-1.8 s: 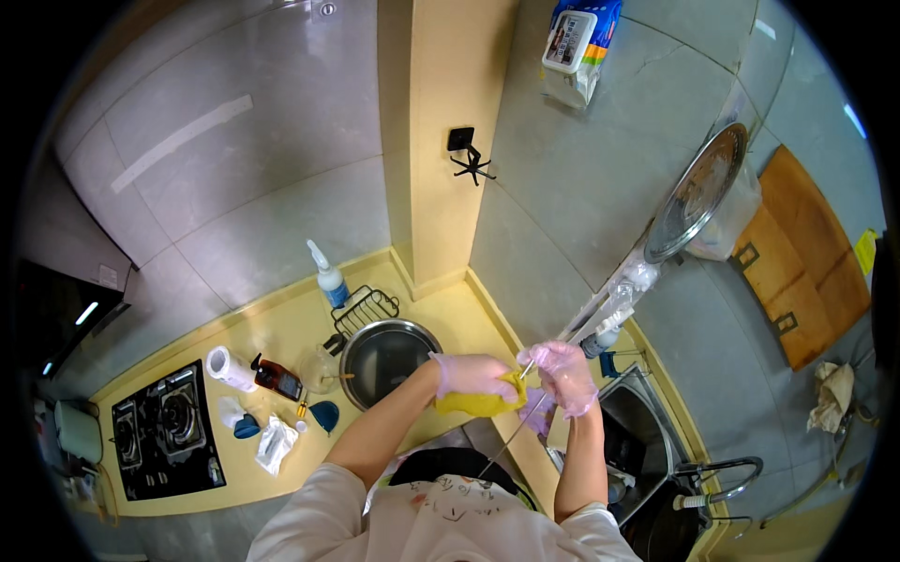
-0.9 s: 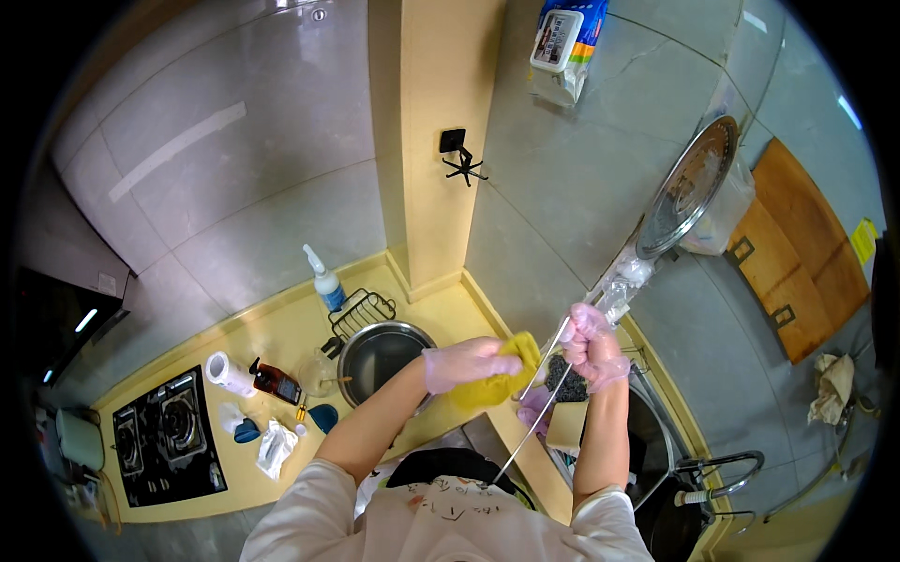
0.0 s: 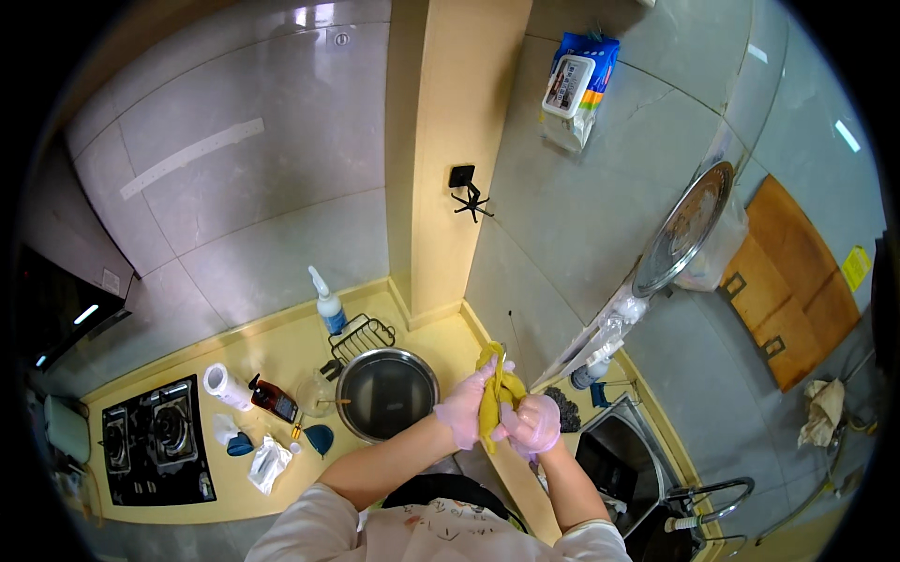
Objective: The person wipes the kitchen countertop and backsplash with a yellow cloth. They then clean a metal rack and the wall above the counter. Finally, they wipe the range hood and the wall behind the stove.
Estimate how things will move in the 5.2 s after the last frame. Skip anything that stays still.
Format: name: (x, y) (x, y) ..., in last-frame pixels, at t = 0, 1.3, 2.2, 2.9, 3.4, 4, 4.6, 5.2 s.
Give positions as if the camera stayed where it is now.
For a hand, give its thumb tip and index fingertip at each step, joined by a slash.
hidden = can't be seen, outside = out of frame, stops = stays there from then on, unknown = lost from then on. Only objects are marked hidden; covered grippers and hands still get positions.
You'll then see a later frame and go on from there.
yellow cleaning cloth: (496, 391) (433, 358) (400, 330) (441, 275) (480, 245) (569, 179) (478, 309) (459, 340)
metal wire rack: (503, 372) (430, 314) stops
blue and white wet wipes pack: (575, 89) (575, 89) (575, 89) (551, 68) (567, 83) (574, 89) (499, 247) (440, 353)
left hand: (490, 354)/(510, 370) (414, 330)/(435, 333) (375, 304)/(394, 302) (419, 234)/(449, 239) (462, 190)/(492, 209) (556, 128)/(577, 147) (468, 275)/(481, 277) (477, 353)/(485, 354)
right hand: (501, 424)/(500, 411) (464, 371)/(468, 371) (451, 295)/(462, 300) (542, 91)/(557, 83) (593, 57)/(631, 45) (598, 32)/(606, 30) (531, 283)/(540, 284) (482, 343)/(483, 339)

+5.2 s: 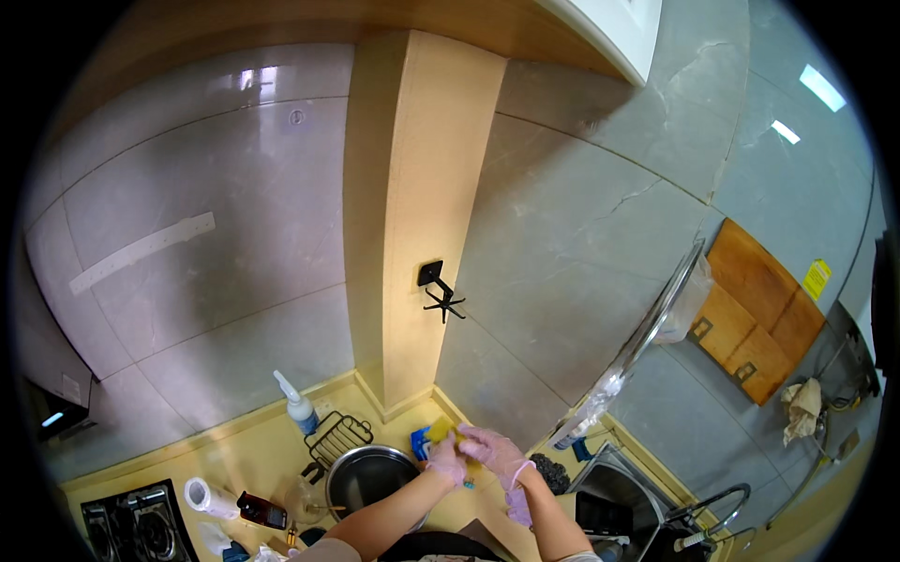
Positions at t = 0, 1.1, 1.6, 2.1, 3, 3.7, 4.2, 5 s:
yellow cleaning cloth: (443, 431) (613, 156) (572, 100) (597, 111) (645, 145) (580, 190) (703, 54) (639, 173)
blue and white wet wipes pack: (425, 444) (406, 467) stops
left hand: (462, 440)/(469, 438) (458, 344)/(468, 336) (455, 355)/(466, 346) (441, 368)/(455, 361) (455, 386)/(468, 379) (468, 389)/(476, 383) (498, 381)/(509, 378) (492, 390)/(503, 384)
right hand: (470, 434)/(469, 428) (610, 175)/(630, 148) (602, 99)/(608, 97) (550, 96)/(561, 80) (595, 147)/(600, 131) (544, 208)/(545, 193) (702, 98)/(701, 81) (655, 199)/(653, 195)

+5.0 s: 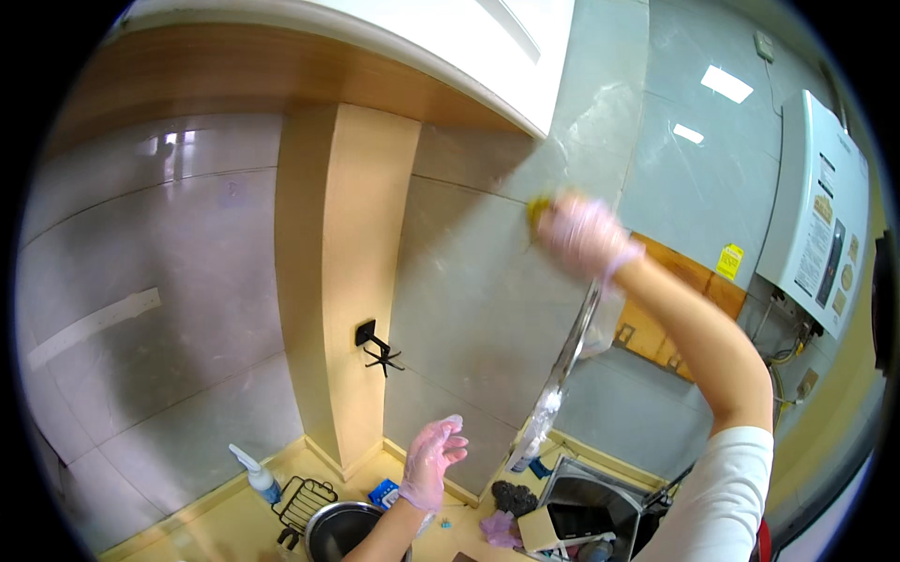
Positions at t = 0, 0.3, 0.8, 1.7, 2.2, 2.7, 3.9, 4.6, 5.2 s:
yellow cleaning cloth: (546, 211) (557, 220) (547, 304) (542, 353) (514, 396) (523, 368) (428, 214) (409, 364) (401, 342)
right hand: (563, 231)/(560, 228) (554, 248)/(555, 242) (525, 325)/(528, 322) (515, 362)/(522, 355) (497, 438)/(509, 409) (509, 477)/(507, 452) (496, 475)/(490, 457) (478, 483)/(468, 468) (465, 478)/(454, 464)

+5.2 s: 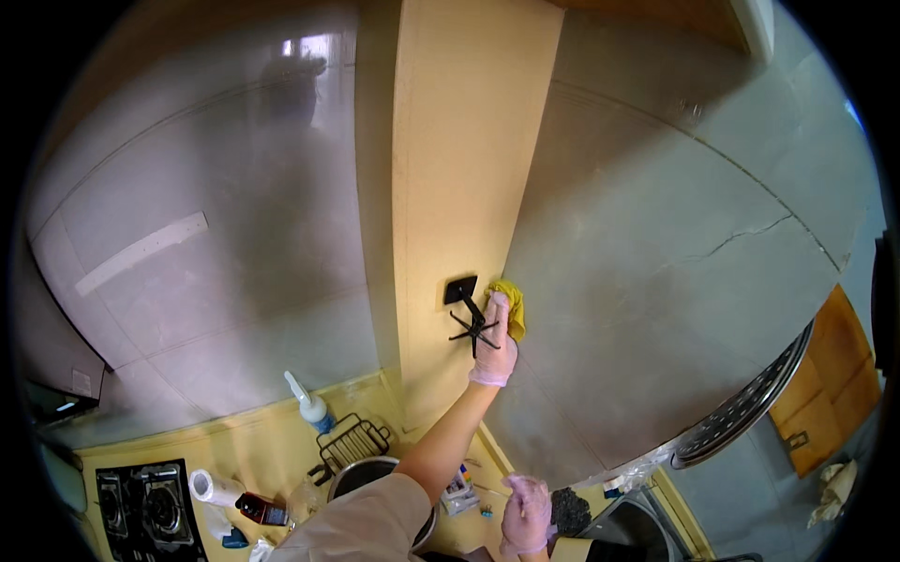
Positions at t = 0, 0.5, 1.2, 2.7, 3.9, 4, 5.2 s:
yellow cleaning cloth: (509, 305) (479, 393) (450, 380) (566, 380) (450, 512) (442, 517) outside
left hand: (501, 329)/(503, 300) (477, 395)/(473, 385) (400, 458)/(403, 449) (463, 477)/(470, 469) (392, 514)/(391, 497) (404, 524)/(394, 498) outside
right hand: (518, 496)/(512, 480) (491, 438)/(496, 425) (439, 380)/(454, 379) (554, 410)/(553, 402) (466, 504)/(456, 504) (453, 506)/(442, 504) outside

